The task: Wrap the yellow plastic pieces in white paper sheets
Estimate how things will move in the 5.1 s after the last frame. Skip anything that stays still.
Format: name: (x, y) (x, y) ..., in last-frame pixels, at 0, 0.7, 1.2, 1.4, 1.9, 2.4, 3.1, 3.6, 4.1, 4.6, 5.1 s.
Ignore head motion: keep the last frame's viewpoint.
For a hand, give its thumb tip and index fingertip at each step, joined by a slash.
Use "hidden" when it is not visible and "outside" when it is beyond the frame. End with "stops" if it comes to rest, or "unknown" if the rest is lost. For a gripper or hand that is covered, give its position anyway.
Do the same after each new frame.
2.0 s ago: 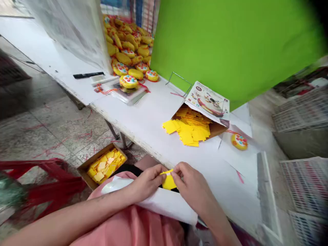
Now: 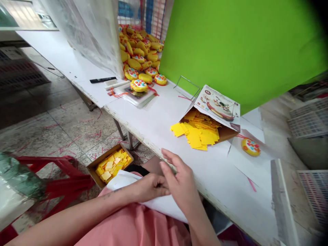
rolled white paper sheet: hidden (167, 191) (167, 188) (167, 187) (167, 185) (160, 183) (160, 185) (163, 187) (165, 196) stops
flat yellow plastic piece: (194, 139) (194, 139) (194, 139) (194, 139) (194, 139) (194, 136) (192, 141) (192, 161) (181, 181) (181, 184) (180, 184)
right hand: (165, 165)/(164, 150) (189, 188)/(186, 180) (187, 190)/(182, 181) (185, 185)/(186, 176) (189, 176)/(188, 173) (192, 144)/(202, 132) (188, 149)/(198, 131) (202, 161)/(207, 151) (194, 183)/(197, 172) (190, 178)/(189, 182) (187, 179)/(186, 183)

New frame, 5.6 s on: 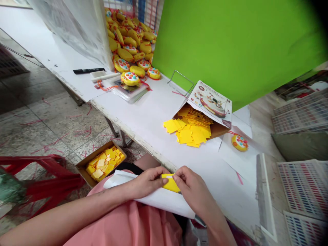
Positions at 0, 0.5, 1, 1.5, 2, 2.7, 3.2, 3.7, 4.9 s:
rolled white paper sheet: (155, 197) (155, 195) (155, 196) (155, 198) (154, 196) (155, 193) (154, 194) hidden (164, 180)
right hand: (178, 176)/(177, 179) (177, 175)/(176, 179) (180, 174)/(180, 178) (178, 177)/(177, 181) (177, 176)/(176, 179) (176, 174)/(176, 172) (181, 173)/(178, 165) (152, 167)/(153, 152) (181, 174)/(176, 170)

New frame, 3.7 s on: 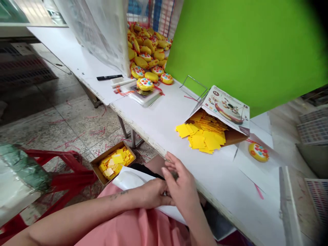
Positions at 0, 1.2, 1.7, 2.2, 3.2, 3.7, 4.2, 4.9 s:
rolled white paper sheet: hidden (179, 183) (176, 183) (171, 180) (178, 205) stops
flat yellow plastic piece: hidden (197, 140) (197, 140) (197, 140) (193, 170) (187, 183) (186, 185) (186, 186)
right hand: (166, 170)/(166, 155) (195, 180)/(190, 175) (190, 178)/(188, 174) (197, 162)/(195, 154) (204, 168)/(209, 152) (202, 179)/(198, 179) (196, 178)/(195, 184) (195, 178)/(195, 184)

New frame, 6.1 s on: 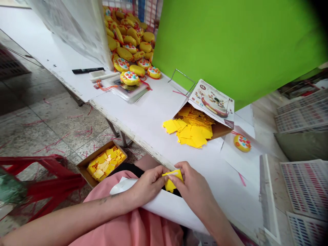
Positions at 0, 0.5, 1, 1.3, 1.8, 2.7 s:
rolled white paper sheet: (163, 204) (156, 200) (146, 199) (155, 194) (164, 189) (165, 188)
flat yellow plastic piece: (173, 180) (183, 161) hidden hidden hidden hidden
left hand: (169, 177)/(172, 179) (165, 177)/(170, 177) (163, 190)/(164, 190) (169, 184)/(170, 184) (172, 181)/(172, 184) (165, 175)/(164, 181)
right hand: (176, 174)/(176, 169) (192, 163)/(189, 153) (156, 170)/(151, 156) (184, 190)/(178, 180) (184, 187)/(178, 180) (177, 185)/(175, 174)

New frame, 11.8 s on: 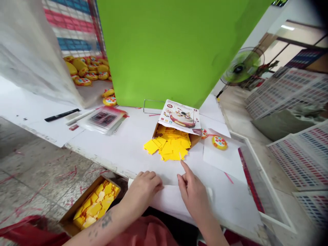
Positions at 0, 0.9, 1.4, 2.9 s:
rolled white paper sheet: (170, 198) (148, 208) (156, 226) (156, 226)
flat yellow plastic piece: (171, 154) (156, 166) (163, 189) (162, 192)
left hand: (162, 186)/(160, 188) (145, 181)/(145, 167) (162, 189)/(162, 186) (159, 187)/(161, 193)
right hand: (180, 177)/(182, 162) (163, 173)/(160, 150) (178, 188)/(177, 180) (169, 185)/(170, 188)

